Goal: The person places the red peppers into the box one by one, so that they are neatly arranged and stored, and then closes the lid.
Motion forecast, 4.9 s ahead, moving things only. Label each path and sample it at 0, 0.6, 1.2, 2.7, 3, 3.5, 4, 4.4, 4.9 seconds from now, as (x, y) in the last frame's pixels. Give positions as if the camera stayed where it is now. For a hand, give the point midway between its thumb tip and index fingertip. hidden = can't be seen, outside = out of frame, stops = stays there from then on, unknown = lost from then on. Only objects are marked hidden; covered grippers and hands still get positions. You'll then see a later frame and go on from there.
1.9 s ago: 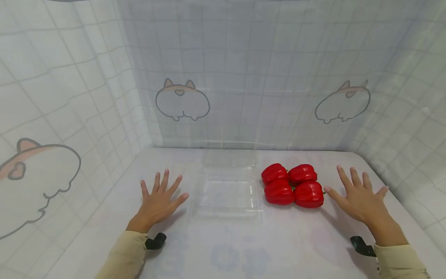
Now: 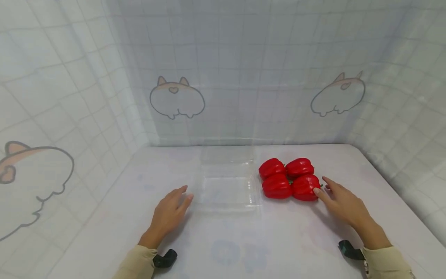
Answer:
red bell pepper: (305, 188) (305, 188) (306, 188) (312, 184) (314, 182) (314, 171) (297, 159) (285, 158) (270, 157)
left hand: (182, 192) (188, 188) (190, 190) stops
right hand: (315, 186) (310, 184) (309, 183) (319, 183) (320, 182) (318, 170) (302, 158) (288, 156) (272, 156)

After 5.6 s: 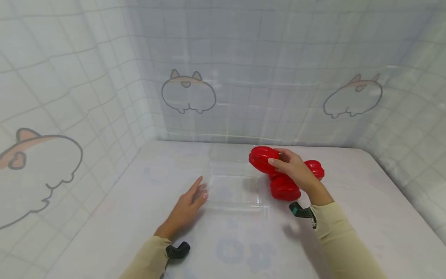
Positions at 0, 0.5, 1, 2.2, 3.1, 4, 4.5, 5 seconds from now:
red bell pepper: (264, 159) (255, 162) (251, 164) (248, 172) (247, 176) stops
right hand: (265, 157) (257, 159) (251, 160) (243, 168) (243, 173) stops

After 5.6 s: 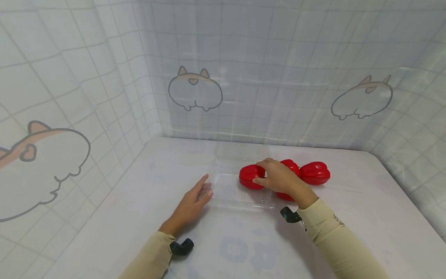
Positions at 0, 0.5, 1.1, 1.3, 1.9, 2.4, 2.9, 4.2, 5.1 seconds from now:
red bell pepper: (286, 195) (286, 195) (286, 195) (286, 195) (286, 195) (286, 195) (286, 195) (290, 191) (292, 188)
right hand: (250, 176) (250, 176) (252, 175) (257, 171) (284, 170) (298, 178) (295, 182) stops

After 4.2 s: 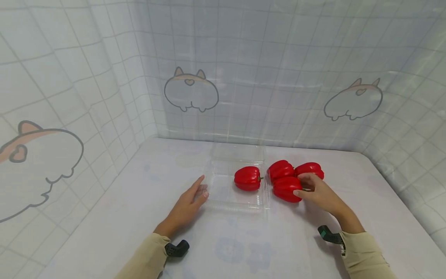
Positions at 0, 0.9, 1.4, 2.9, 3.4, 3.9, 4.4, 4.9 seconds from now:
red bell pepper: (287, 189) (289, 187) (290, 185) (290, 182) (287, 180) (280, 173) (269, 164) (256, 158)
right hand: (292, 186) (293, 183) (293, 181) (290, 178) (286, 176) (281, 167) (269, 158) (258, 152)

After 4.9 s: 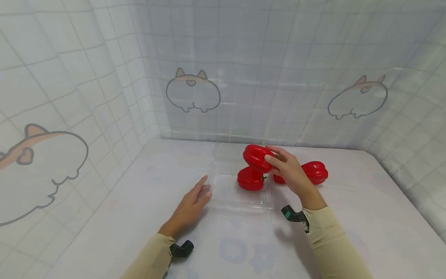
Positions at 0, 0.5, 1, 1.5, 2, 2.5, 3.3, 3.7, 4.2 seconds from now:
red bell pepper: (259, 158) (248, 156) (240, 155) (235, 158) (229, 162) (227, 165) (225, 169) (223, 171) (223, 173)
right hand: (261, 152) (250, 149) (240, 150) (233, 152) (226, 157) (224, 162) (220, 167) (218, 170) (219, 172)

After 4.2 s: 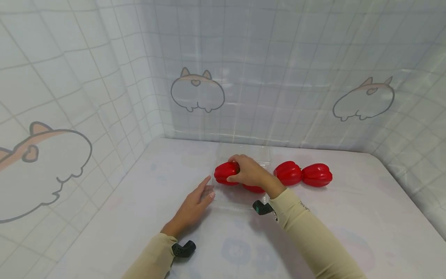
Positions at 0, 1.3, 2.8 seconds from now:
right hand: (222, 172) (225, 174) (252, 165)

